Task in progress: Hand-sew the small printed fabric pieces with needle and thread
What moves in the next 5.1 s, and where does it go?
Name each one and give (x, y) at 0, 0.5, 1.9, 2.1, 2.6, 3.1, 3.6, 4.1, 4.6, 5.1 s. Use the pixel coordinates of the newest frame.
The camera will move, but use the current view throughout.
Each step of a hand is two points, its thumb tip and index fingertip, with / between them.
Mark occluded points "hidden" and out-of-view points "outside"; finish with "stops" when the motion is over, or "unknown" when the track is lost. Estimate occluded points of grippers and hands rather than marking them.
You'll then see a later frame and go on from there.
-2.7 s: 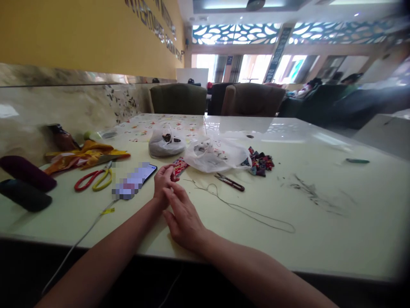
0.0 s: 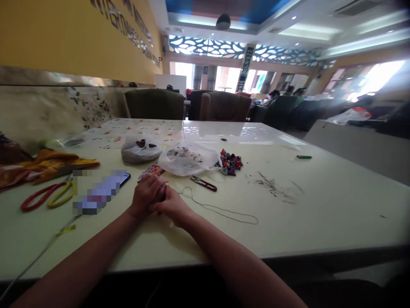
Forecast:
left hand: (163, 186)/(168, 182) (164, 187)/(169, 184) (165, 187)/(170, 186) (153, 175)/(157, 175) (150, 173)/(155, 173) (150, 171)/(156, 171) (149, 169)/(158, 169) (151, 170)/(161, 171) (146, 168)/(148, 169) (145, 181)/(151, 183)
right hand: (149, 209)/(155, 198) (149, 208)/(155, 198) (149, 208)/(155, 199) (149, 198)/(153, 190) (141, 212)/(131, 196) (136, 220)/(122, 215) (138, 217)/(125, 207) (140, 213)/(129, 205) (136, 225)/(124, 218) (136, 223)/(131, 219)

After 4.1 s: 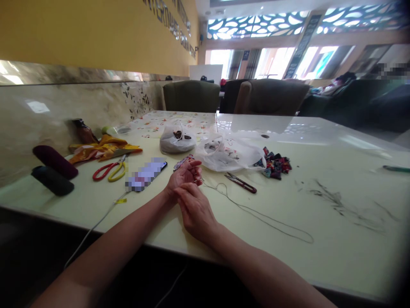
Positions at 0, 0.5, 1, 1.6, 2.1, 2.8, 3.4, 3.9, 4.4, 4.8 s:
red printed fabric piece: (186, 161) (186, 161) (192, 166) (192, 170) (181, 154) (193, 171) (202, 170) (203, 170) (205, 170) (201, 172)
left hand: (190, 160)/(199, 163) (184, 158)/(185, 159) (181, 171)/(186, 173) (186, 173)/(183, 176) (175, 155)/(176, 157) (198, 171)/(202, 173) (207, 171)/(206, 173) (203, 170)/(202, 171) stops
right hand: (180, 200)/(170, 191) (174, 210)/(165, 202) (174, 208)/(169, 203) (176, 210)/(176, 214) (181, 195)/(175, 193) (187, 176)/(193, 184) (203, 173)/(205, 181) (206, 169)/(207, 176) (208, 166)/(210, 169) (206, 175)/(205, 177)

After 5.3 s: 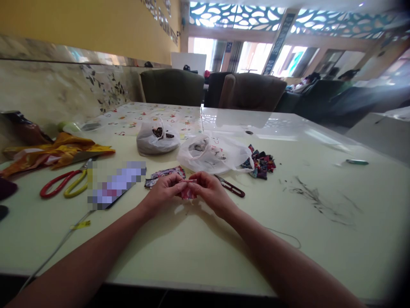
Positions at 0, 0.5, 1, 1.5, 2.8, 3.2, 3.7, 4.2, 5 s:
left hand: (189, 183)/(186, 189) (190, 189)/(192, 176) (187, 178)/(186, 184) (186, 178)/(186, 179) (188, 183)/(185, 184) (188, 182)/(185, 184) (186, 181)/(183, 184) (188, 181)/(187, 183) (191, 187)/(192, 190)
right hand: (188, 184)/(190, 183) (194, 178)/(199, 179) (188, 183)/(190, 183) (191, 184)/(195, 189) (192, 185)/(197, 189) (192, 185)/(195, 177) (192, 184)/(193, 187) (192, 184)/(195, 184) (191, 186)/(193, 187)

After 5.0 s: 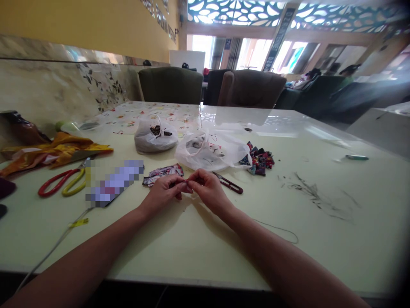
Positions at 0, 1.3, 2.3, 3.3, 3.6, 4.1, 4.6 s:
left hand: (188, 184)/(189, 187) (187, 181)/(183, 183) (187, 182)/(184, 184) (185, 179)/(182, 175) (190, 184)/(187, 185) (183, 177)/(178, 180) (189, 185)/(187, 182)

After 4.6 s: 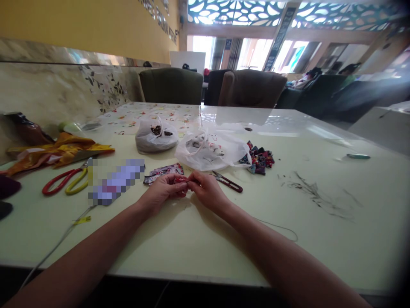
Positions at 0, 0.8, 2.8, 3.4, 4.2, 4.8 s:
red printed fabric piece: (182, 181) (173, 175) (170, 175) (179, 184) stops
needle with thread: hidden (186, 181) (351, 169) (186, 180) stops
left hand: (189, 183)/(186, 181) (176, 169)/(174, 169) (174, 168)/(173, 168) (188, 180)/(186, 183) stops
right hand: (188, 184)/(187, 187) (194, 188)/(191, 191) (386, 125)/(371, 146) (186, 181)/(188, 186) (187, 185)/(189, 189) (189, 181)/(190, 185)

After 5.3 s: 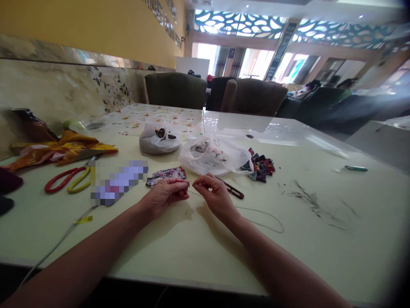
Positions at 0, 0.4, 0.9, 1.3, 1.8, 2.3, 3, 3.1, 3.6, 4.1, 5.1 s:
red printed fabric piece: (182, 189) (182, 190) (182, 189) (183, 191) (184, 193) (183, 194) (175, 181) (176, 178) (166, 174) (177, 179) (162, 169)
needle with thread: (192, 185) (192, 185) (192, 185) (192, 187) (192, 188) (190, 189) (220, 180) (231, 161) (316, 158) (187, 183) (200, 188)
left hand: (190, 183)/(187, 188) (191, 183)/(187, 188) (191, 183)/(187, 189) (191, 187)/(188, 191) (192, 186)/(190, 188) (194, 189)/(191, 191) (186, 179)/(184, 179) (183, 177)/(182, 177) (175, 169)/(173, 168) (185, 179)/(183, 181) (168, 168)/(168, 169)
right hand: (196, 185)/(194, 188) (195, 185)/(193, 189) (194, 185)/(192, 187) (193, 188)/(193, 191) (194, 188)/(196, 192) (192, 191)/(190, 190) (230, 159)/(233, 164) (255, 148)/(256, 154) (334, 162)/(334, 160) (190, 188)/(188, 187) (222, 200)/(224, 201)

